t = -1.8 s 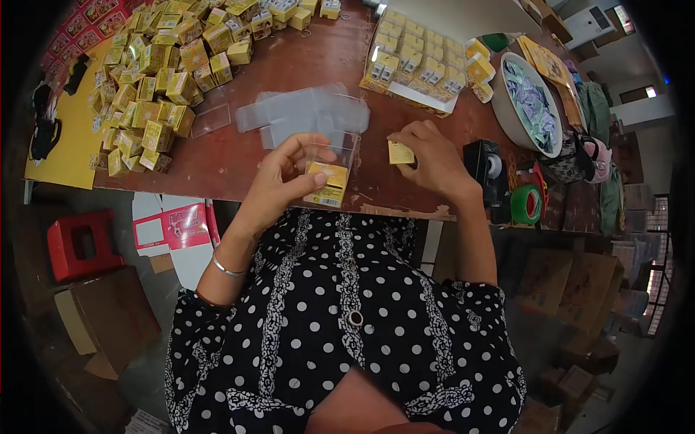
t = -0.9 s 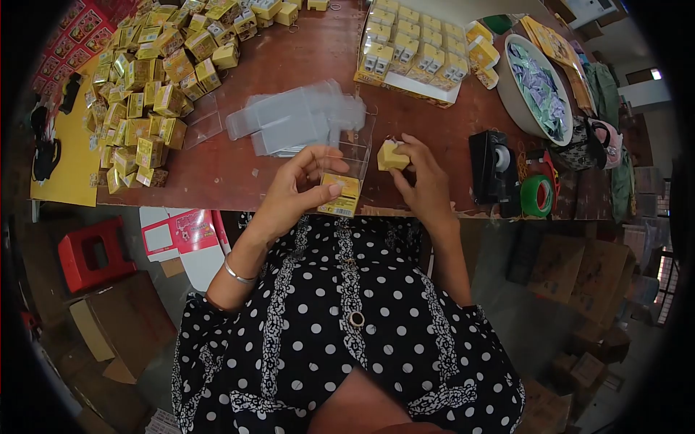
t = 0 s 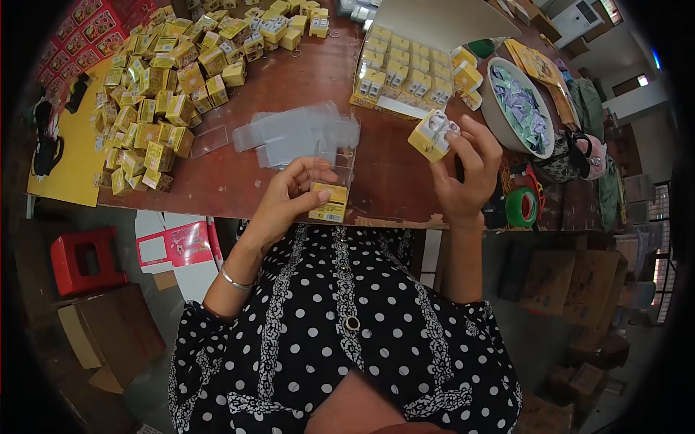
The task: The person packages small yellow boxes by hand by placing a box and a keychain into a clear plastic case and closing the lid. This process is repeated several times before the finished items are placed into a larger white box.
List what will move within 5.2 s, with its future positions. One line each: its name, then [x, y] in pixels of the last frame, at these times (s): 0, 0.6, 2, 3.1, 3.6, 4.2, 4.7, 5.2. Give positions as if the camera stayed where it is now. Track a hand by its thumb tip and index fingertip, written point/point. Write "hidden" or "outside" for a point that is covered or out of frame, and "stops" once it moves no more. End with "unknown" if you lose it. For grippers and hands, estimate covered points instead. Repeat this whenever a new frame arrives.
clear plastic case with yellow box: [330, 193] [336, 189] [346, 193] [346, 200] [346, 209] [355, 195] [378, 199] [382, 201]
yellow carton-shaped keychain: [433, 135] [396, 155] [348, 175] [349, 191] [350, 199] [356, 185] [378, 190] [383, 192]
piece of clear tape: hidden hidden hidden hidden hidden hidden [486, 196] [486, 211]
left hand: [328, 193]/[330, 167] [332, 196]/[331, 166] [346, 199]/[332, 145] [351, 204]/[346, 162] [349, 202]/[349, 171] [350, 192]/[345, 175] [372, 197]/[367, 178] [376, 198]/[371, 180]
right hand: [437, 149]/[451, 133] [395, 170]/[409, 139] [365, 190]/[370, 145] [363, 179]/[363, 171] [366, 184]/[363, 182] [517, 175]/[514, 169] [493, 200]/[487, 202] [489, 214]/[485, 213]

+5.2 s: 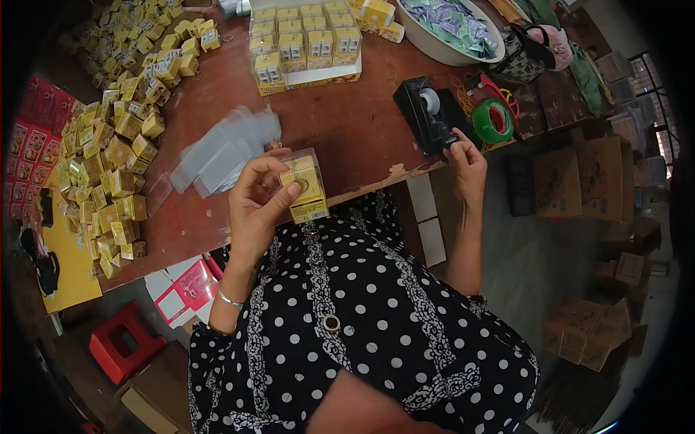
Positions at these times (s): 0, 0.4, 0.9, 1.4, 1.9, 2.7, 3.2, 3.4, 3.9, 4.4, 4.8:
clear plastic case with yellow box: [305, 187] [302, 181] [293, 164] [296, 166] [304, 180] [307, 182] [317, 181] [324, 182] [318, 173] [304, 164] [300, 165]
yellow carton-shaped keychain: [302, 177] [298, 172] [292, 159] [296, 161] [301, 168] hidden hidden hidden hidden [288, 177] [285, 180]
piece of clear tape: [450, 141] [466, 145] [307, 169] [304, 171] hidden hidden hidden hidden hidden hidden hidden
piece of clear tape: hidden hidden hidden hidden hidden hidden [447, 120] [450, 131] [459, 143] [333, 164] [336, 141]
left hand: [297, 186]/[285, 171] [296, 184]/[284, 166] [298, 182]/[293, 170] [300, 187]/[295, 171] [302, 187]/[285, 166] [305, 209]/[292, 169] [316, 208]/[303, 168] [323, 210]/[310, 169] [322, 199]/[300, 157] [306, 187]/[281, 154] [308, 187]/[279, 158]
right hand: [453, 144]/[449, 144] [474, 142]/[472, 141] [319, 171]/[315, 164] [317, 168]/[326, 156] [307, 185]/[296, 144] [460, 114]/[459, 117] [456, 126]/[451, 132] [463, 138]/[457, 141] [465, 146]/[464, 145] [339, 173]/[333, 163] [327, 169]/[336, 137]

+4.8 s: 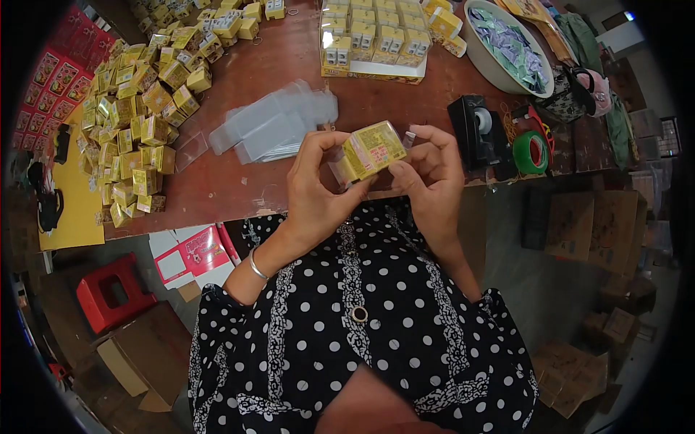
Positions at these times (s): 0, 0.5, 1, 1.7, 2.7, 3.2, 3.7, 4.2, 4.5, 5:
clear plastic case with yellow box: [367, 153] [374, 152] [359, 147] [369, 150] [362, 146] [349, 118] [378, 68] [370, 54] [366, 54] [362, 57]
yellow carton-shaped keychain: [349, 164] [358, 165] [342, 157] [357, 164] [341, 129] [333, 112] [381, 71] [372, 50] [368, 49] [362, 51]
left hand: [367, 176]/[348, 140] [375, 176]/[352, 140] [364, 166]/[343, 133] [372, 175]/[348, 138] [347, 166]/[351, 135] [334, 145]/[315, 108] [334, 146]/[300, 92] [325, 157]/[308, 116] [328, 159]/[314, 119] [265, 129]/[252, 100]
right hand: [394, 163]/[408, 134] [426, 150]/[434, 131] [393, 161]/[395, 141] [385, 159]/[403, 129] [369, 167]/[374, 121] [355, 148]/[376, 104] [387, 88]/[398, 52] [374, 65]/[384, 38] [374, 68]/[378, 39] [375, 66]/[378, 34]

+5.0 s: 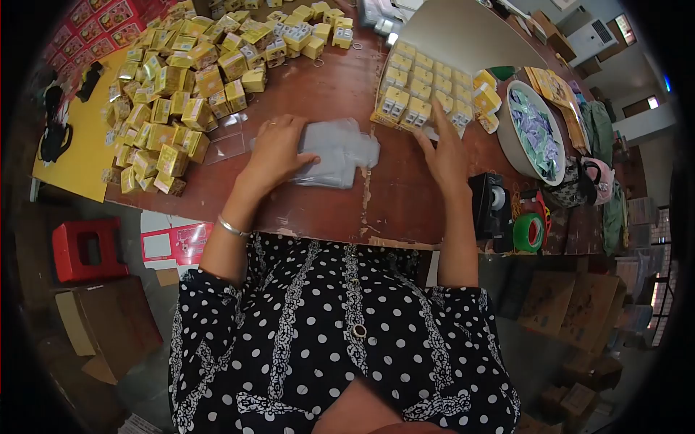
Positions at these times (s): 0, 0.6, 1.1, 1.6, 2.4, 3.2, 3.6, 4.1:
clear plastic case: [309, 152] [334, 182] [322, 190] [270, 239] [279, 201] [308, 197] [318, 205] [322, 202]
small yellow box: hidden hidden hidden [176, 160] [302, 121] [304, 181] [318, 197] [323, 202]
left hand: [310, 154]/[306, 122] [328, 163]/[326, 156] [321, 222]/[313, 177] [279, 260]/[260, 200] [298, 215]/[275, 167] [310, 209]/[280, 155] [313, 210]/[306, 176] [327, 220]/[304, 170]
right hand: [424, 129]/[436, 101] [364, 186]/[356, 162] [366, 173]/[354, 165] [196, 168]/[165, 151] [315, 157]/[328, 87] [324, 180]/[316, 156] [331, 200]/[327, 169] [335, 207]/[342, 186]

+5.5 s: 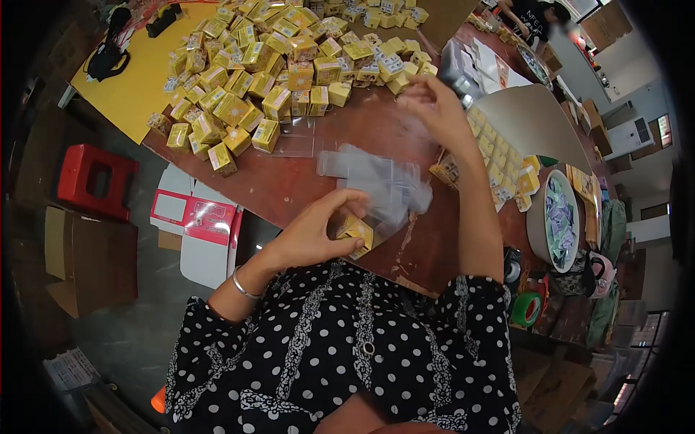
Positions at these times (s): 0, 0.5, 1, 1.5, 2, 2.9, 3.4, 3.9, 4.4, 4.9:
clear plastic case: [363, 227] [335, 206] [349, 200] [370, 209] [380, 216] [364, 238] [374, 238] [387, 241] [391, 247] [387, 243]
small yellow box: [354, 234] [333, 213] [342, 206] [365, 217] [373, 236] [362, 254] [370, 253] [380, 260] stops
yellow carton-shaped keychain: [417, 81] [396, 71] [413, 146] [399, 194] [383, 210] [368, 227] [374, 229] [391, 234] [397, 240] [394, 235]
left hand: [358, 244]/[366, 202] [338, 218]/[333, 180] [356, 213]/[337, 172] [379, 229]/[363, 182] [377, 238]/[378, 180] [370, 236]/[372, 199] [382, 247]/[390, 211] [390, 244]/[394, 200] [395, 245]/[403, 211] [386, 236]/[390, 208]
right hand: [401, 107]/[405, 84] [394, 72]/[398, 57] [426, 153]/[419, 121] [418, 189]/[408, 171] [418, 202]/[410, 172] [395, 222]/[388, 206] [396, 223]/[401, 209] [413, 211]/[412, 210] [410, 218]/[408, 219] [398, 230]/[404, 211]

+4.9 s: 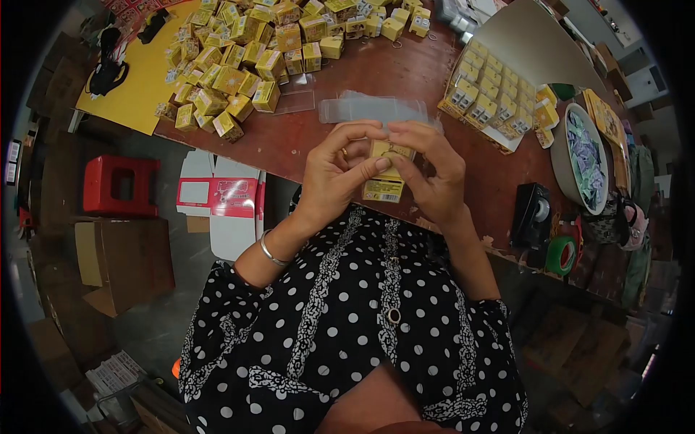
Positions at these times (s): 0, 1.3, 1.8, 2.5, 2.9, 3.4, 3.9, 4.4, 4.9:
clear plastic case: [387, 170] [450, 200] [453, 208] [466, 216] [478, 208] [480, 196] [474, 214] [470, 205] [461, 228]
small yellow box: [383, 189] [443, 218] [445, 225] [459, 232] [469, 224] [467, 229] [466, 233] [472, 226] [465, 232]
yellow carton-shaped keychain: [391, 158] [453, 193] [455, 200] [469, 209] [480, 203] [480, 194] [478, 206] [469, 195] [451, 220]
piece of clear tape: hidden hidden [542, 233] [534, 248] [514, 250] [477, 211] [475, 211] hidden hidden
left hand: [384, 163]/[384, 133] [442, 194]/[451, 179] [447, 204]/[458, 191] [459, 209]/[470, 194] [467, 213]/[476, 199] [468, 218]/[479, 204] [467, 220]/[473, 198] [465, 209]/[464, 176] [445, 242]/[459, 214]
right hand: [397, 155]/[400, 134] [546, 236]/[543, 240] [540, 241]/[535, 243] [531, 252]/[527, 252] [525, 251]/[528, 242] [486, 218]/[485, 206] [481, 216]/[492, 211] [464, 230]/[491, 185] [501, 245]/[514, 217]

